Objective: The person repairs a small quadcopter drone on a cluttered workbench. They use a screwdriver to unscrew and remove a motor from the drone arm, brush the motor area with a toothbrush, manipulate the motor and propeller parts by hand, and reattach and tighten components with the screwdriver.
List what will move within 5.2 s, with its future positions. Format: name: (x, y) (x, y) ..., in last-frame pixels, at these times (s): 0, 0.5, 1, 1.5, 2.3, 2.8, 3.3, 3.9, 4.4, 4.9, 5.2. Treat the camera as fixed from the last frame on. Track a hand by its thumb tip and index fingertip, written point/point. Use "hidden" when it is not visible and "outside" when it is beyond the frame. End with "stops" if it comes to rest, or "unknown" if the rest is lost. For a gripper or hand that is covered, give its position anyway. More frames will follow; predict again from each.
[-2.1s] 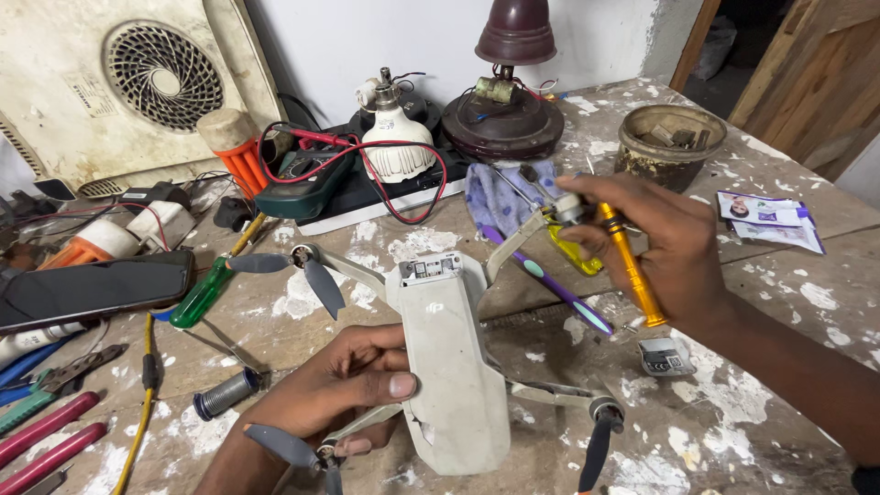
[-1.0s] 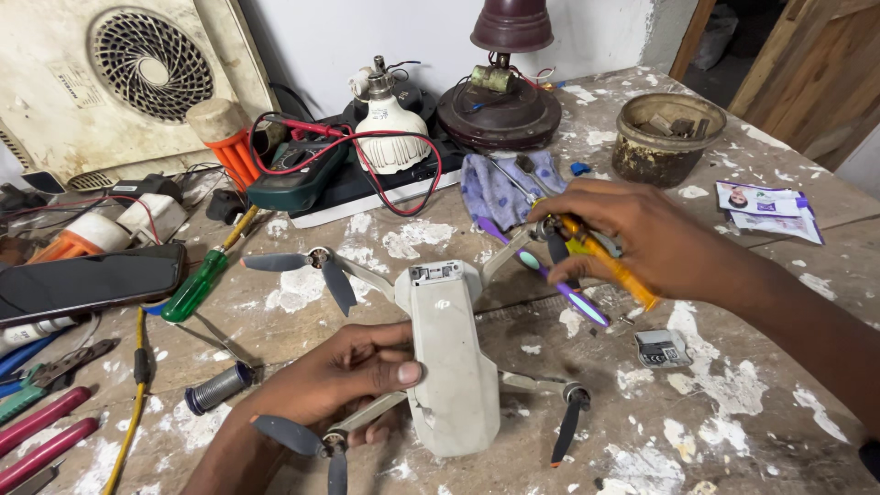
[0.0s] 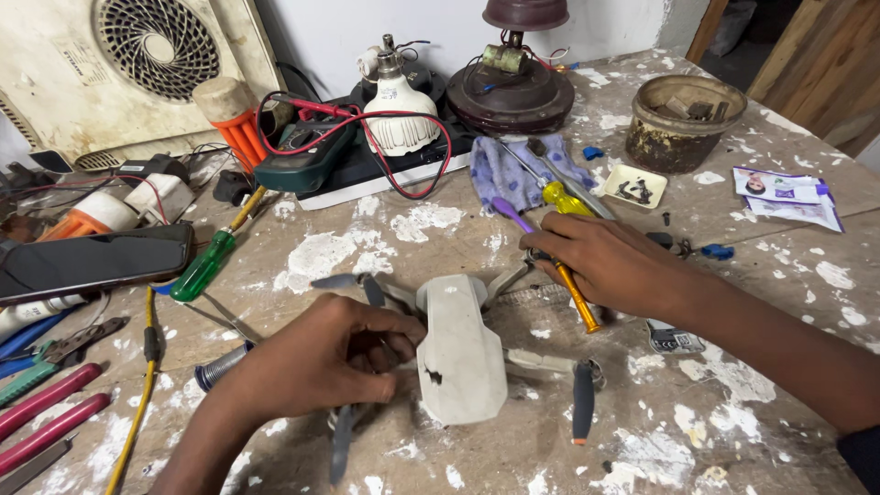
light grey quadcopter drone: (458, 348) (440, 332) (418, 305) (425, 281) (422, 295) stops
orange precision screwdriver: (575, 292) (582, 285) (650, 220) (573, 238) (578, 254) (583, 250) (581, 254) (579, 259) (591, 253) stops
dark grey propeller blade: (582, 401) (549, 402) (511, 373) (529, 362) (530, 334) (532, 333) (530, 332) (532, 327) (527, 332) (504, 339) (499, 344)
left hand: (388, 391)/(413, 352) (373, 376)/(390, 335) (362, 340)/(382, 291) (532, 434)/(494, 322) (523, 360)/(519, 322) (524, 361)/(520, 324) (523, 362)/(519, 323) (522, 355)/(516, 321) (534, 366)/(526, 317) (544, 363)/(539, 325) (540, 361)/(527, 340)
right hand: (539, 270)/(531, 246) (537, 263)/(532, 247) (571, 270)/(555, 293) (542, 308)/(548, 304) (560, 286)/(554, 296) (563, 284)/(557, 285) (558, 296)/(556, 288) (560, 306)/(550, 297) (584, 301)/(565, 306) (573, 300)/(562, 288) (587, 294)/(571, 288)

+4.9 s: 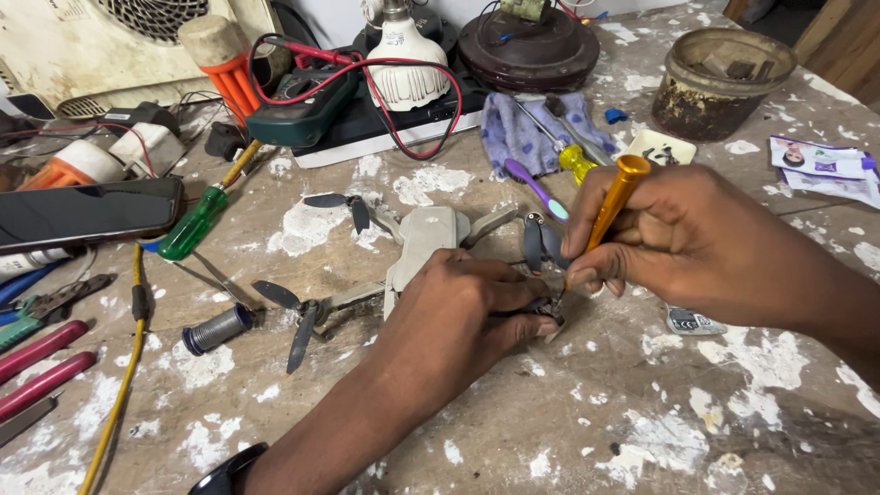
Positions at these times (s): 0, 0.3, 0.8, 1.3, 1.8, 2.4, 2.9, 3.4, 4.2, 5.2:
orange precision screwdriver: (602, 223) (606, 226) (581, 213) (577, 225) (571, 223) (576, 229) (579, 228) (579, 233) (576, 222) (581, 223)
left hand: (550, 338)/(546, 299) (546, 336)/(533, 314) (547, 336)/(537, 305) (549, 334)/(543, 304) (545, 336)/(537, 305) (547, 335)/(542, 300) (546, 335)/(541, 300) (547, 337)/(544, 299) (545, 334)/(542, 296) (541, 334)/(535, 299)
right hand: (585, 274)/(573, 261) (600, 269)/(583, 262) (584, 247)/(575, 149) (589, 236)/(553, 173) (569, 242)/(545, 163) (573, 260)/(553, 180) (588, 244)/(553, 182) (581, 256)/(541, 192) (590, 238)/(550, 169) (580, 244)/(545, 177)

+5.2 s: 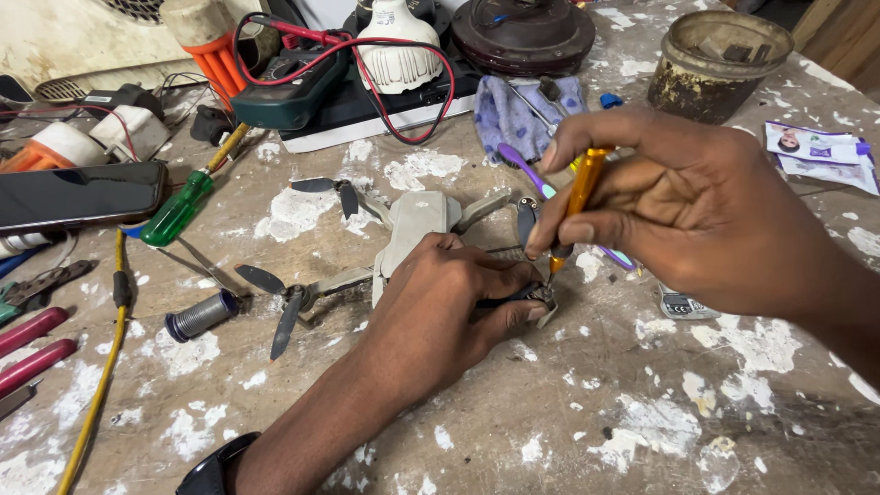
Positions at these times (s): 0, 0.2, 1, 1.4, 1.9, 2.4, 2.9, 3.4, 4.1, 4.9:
orange precision screwdriver: (575, 208) (572, 212) (575, 223) (550, 206) (577, 208) (575, 194) (585, 234) (567, 275) (605, 275) (609, 291)
left hand: (534, 322)/(529, 286) (530, 318)/(530, 290) (531, 323)/(525, 299) (536, 322)/(531, 294) (539, 320)/(534, 291) (536, 322)/(536, 285) (536, 323)/(532, 280) (520, 320)/(530, 286) (525, 323)/(525, 283) (508, 330)/(507, 297)
right hand: (574, 230)/(539, 161) (573, 263)/(544, 177) (562, 261)/(516, 190) (571, 227)/(541, 128) (561, 251)/(551, 240) (569, 222)/(527, 196) (578, 260)/(549, 229) (571, 304)/(551, 278) (596, 310)/(583, 309) (606, 330)/(604, 305)

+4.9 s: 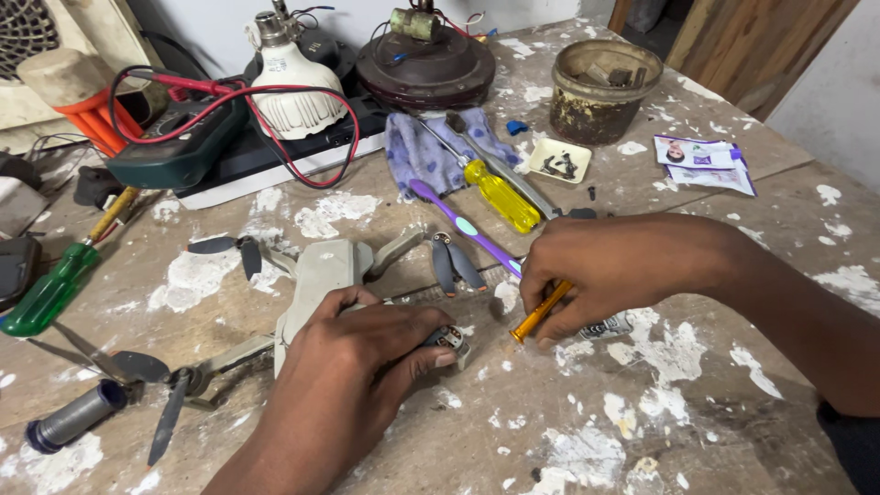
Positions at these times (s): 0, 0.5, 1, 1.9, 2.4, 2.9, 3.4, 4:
light grey quadcopter drone: (320, 300) (331, 299) (335, 299) stops
orange precision screwdriver: (545, 308) (492, 255) (493, 235) (488, 236) (488, 233) (480, 250) (486, 237) (474, 243)
left hand: (446, 366)/(443, 331) (461, 361)/(454, 325) (468, 359)/(452, 323) (471, 354)/(456, 324) (471, 354)/(455, 322) (468, 348)/(454, 319) (472, 346)/(458, 312) (469, 346)/(454, 307)
right hand: (545, 348)/(543, 322) (491, 255)/(470, 249) (500, 240)/(482, 229) (485, 248)/(482, 224) (484, 241)/(488, 223) (479, 282)/(469, 245) (509, 259)/(468, 258) (458, 274)/(449, 188)

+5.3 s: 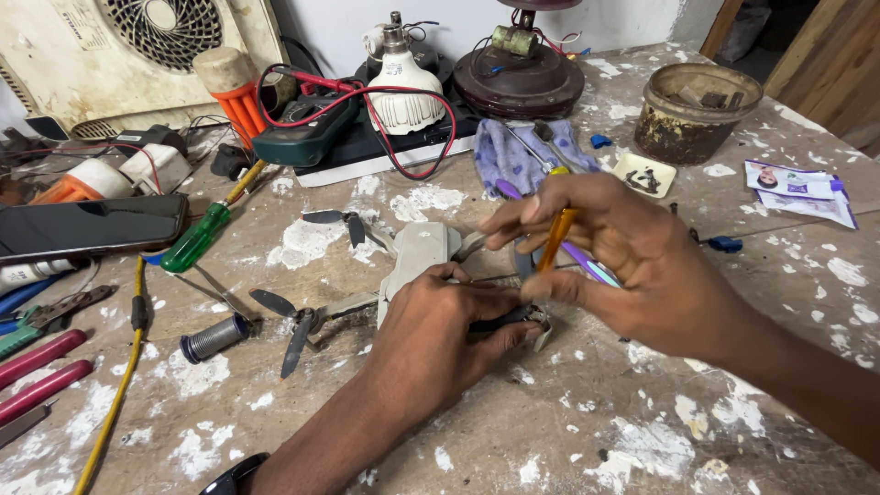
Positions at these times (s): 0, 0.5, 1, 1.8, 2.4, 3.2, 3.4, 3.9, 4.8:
right hand: (539, 292)/(533, 220) (563, 260)/(520, 212) (548, 261)/(531, 195) (553, 261)/(525, 221) (549, 257)/(531, 202) (557, 256)/(520, 209) (556, 270)/(513, 211) (557, 256)/(522, 186) (571, 247)/(537, 192)

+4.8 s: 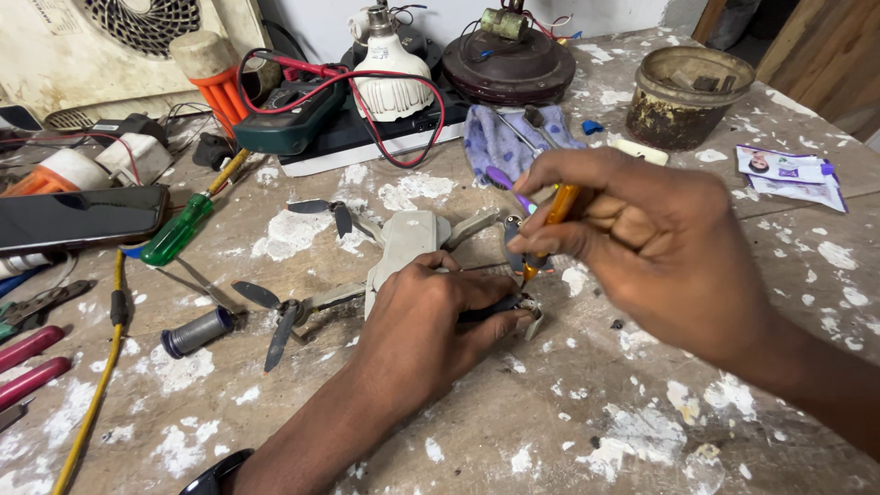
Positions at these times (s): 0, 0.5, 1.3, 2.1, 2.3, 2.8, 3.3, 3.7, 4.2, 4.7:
orange precision screwdriver: (549, 230) (543, 234) (547, 237) (574, 223) (566, 242) (575, 219) (571, 243) (553, 256) (581, 240) (617, 277)
dark grey propeller blade: (488, 309) (488, 309) (489, 306) (484, 303) (481, 305) (478, 305) (475, 291) (477, 281) (499, 269) (558, 313)
left hand: (518, 329)/(509, 292) (523, 327)/(514, 291) (517, 324)/(510, 287) (520, 326)/(508, 288) (519, 325)/(513, 286) (518, 323)/(517, 281) (504, 315)/(502, 279) (501, 300)/(497, 260) (494, 293)/(497, 250) (514, 337)/(505, 285)
right hand: (563, 234)/(528, 178) (552, 246)/(509, 184) (554, 253)/(525, 187) (568, 216)/(528, 157) (552, 234)/(513, 200) (549, 241)/(531, 234) (527, 284)/(513, 253) (523, 288)/(504, 256) (541, 274)/(532, 242) (603, 319)/(604, 295)

